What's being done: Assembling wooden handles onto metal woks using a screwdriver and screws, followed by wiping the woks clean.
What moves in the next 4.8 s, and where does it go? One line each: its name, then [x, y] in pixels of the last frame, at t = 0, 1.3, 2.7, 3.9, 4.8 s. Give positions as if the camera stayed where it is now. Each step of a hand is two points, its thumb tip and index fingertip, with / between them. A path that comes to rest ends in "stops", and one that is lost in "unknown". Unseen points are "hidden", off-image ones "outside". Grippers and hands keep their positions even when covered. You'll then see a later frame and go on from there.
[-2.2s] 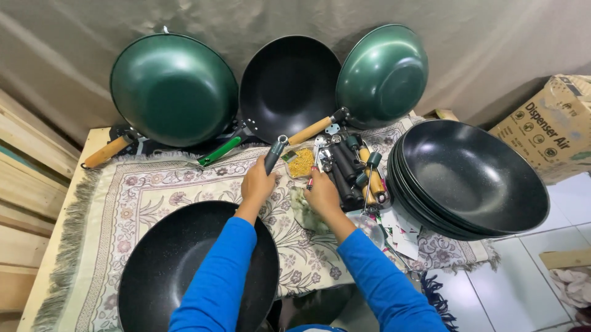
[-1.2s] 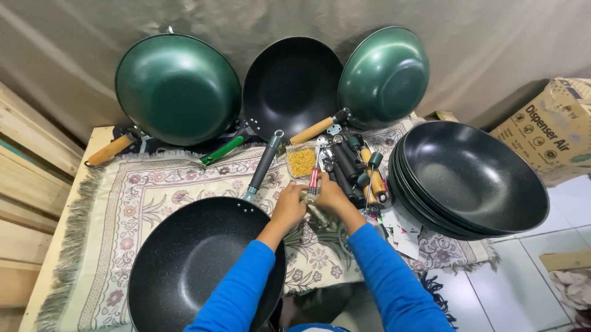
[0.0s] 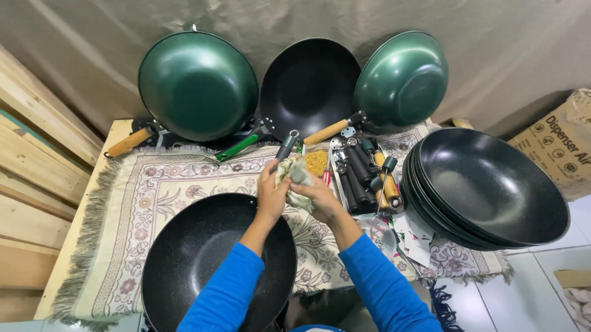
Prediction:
black wok with dark grey handle: [219, 264] [240, 257] [239, 257] [243, 254] [254, 241]
pale green patterned cloth: [295, 183] [297, 145] [285, 169] [280, 174] [276, 187]
left hand: [291, 177]/[288, 168] [298, 187]/[286, 183] [294, 188]/[285, 193] [291, 188]/[285, 182] [255, 177]/[248, 175]
right hand: [289, 185]/[290, 169] [294, 145]/[301, 143] [281, 176]/[286, 172] [294, 181]/[285, 170] [283, 207]/[277, 185]

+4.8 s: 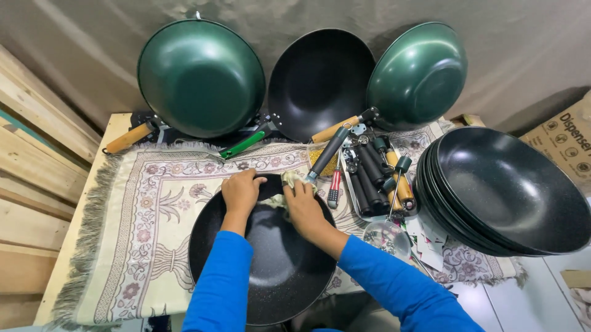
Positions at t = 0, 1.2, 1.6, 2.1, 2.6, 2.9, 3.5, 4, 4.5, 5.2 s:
pale green patterned cloth: [287, 192] [239, 240] [297, 232] [244, 191] [221, 261] [254, 257] [257, 206] [224, 266] [315, 234] [274, 168]
left hand: [263, 179]/[256, 176] [267, 274]/[249, 233] [313, 269]/[310, 231] [264, 221]/[259, 190] [253, 291]/[233, 263] [267, 286]/[269, 256] [268, 229]/[272, 203] [254, 298]/[232, 290] [332, 258]/[330, 230] [287, 188]/[301, 170]
right hand: [293, 210]/[287, 188] [313, 200]/[317, 184] [317, 197]/[315, 199] [316, 205]/[314, 196] [317, 206]/[316, 195] [318, 206]/[318, 196] [319, 205]/[318, 195] [320, 206]/[319, 195] [328, 197]/[321, 207] [326, 219]/[319, 193]

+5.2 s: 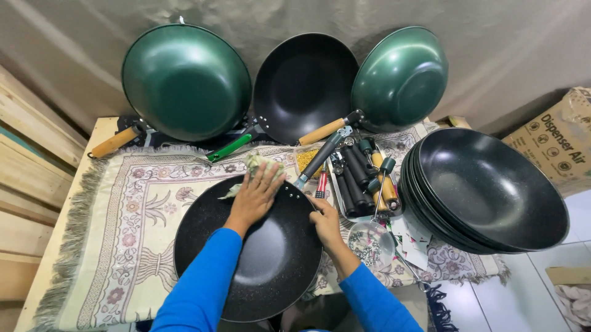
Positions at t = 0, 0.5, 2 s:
black wok with dark grey handle: [248, 247] [254, 231] [252, 228]
pale green patterned cloth: [260, 172] [184, 194] [273, 251]
left hand: [273, 192]/[287, 174] [204, 206]/[214, 179] [262, 225]/[263, 224]
right hand: [312, 223]/[305, 197] [317, 214]/[312, 188] [279, 248]/[272, 224]

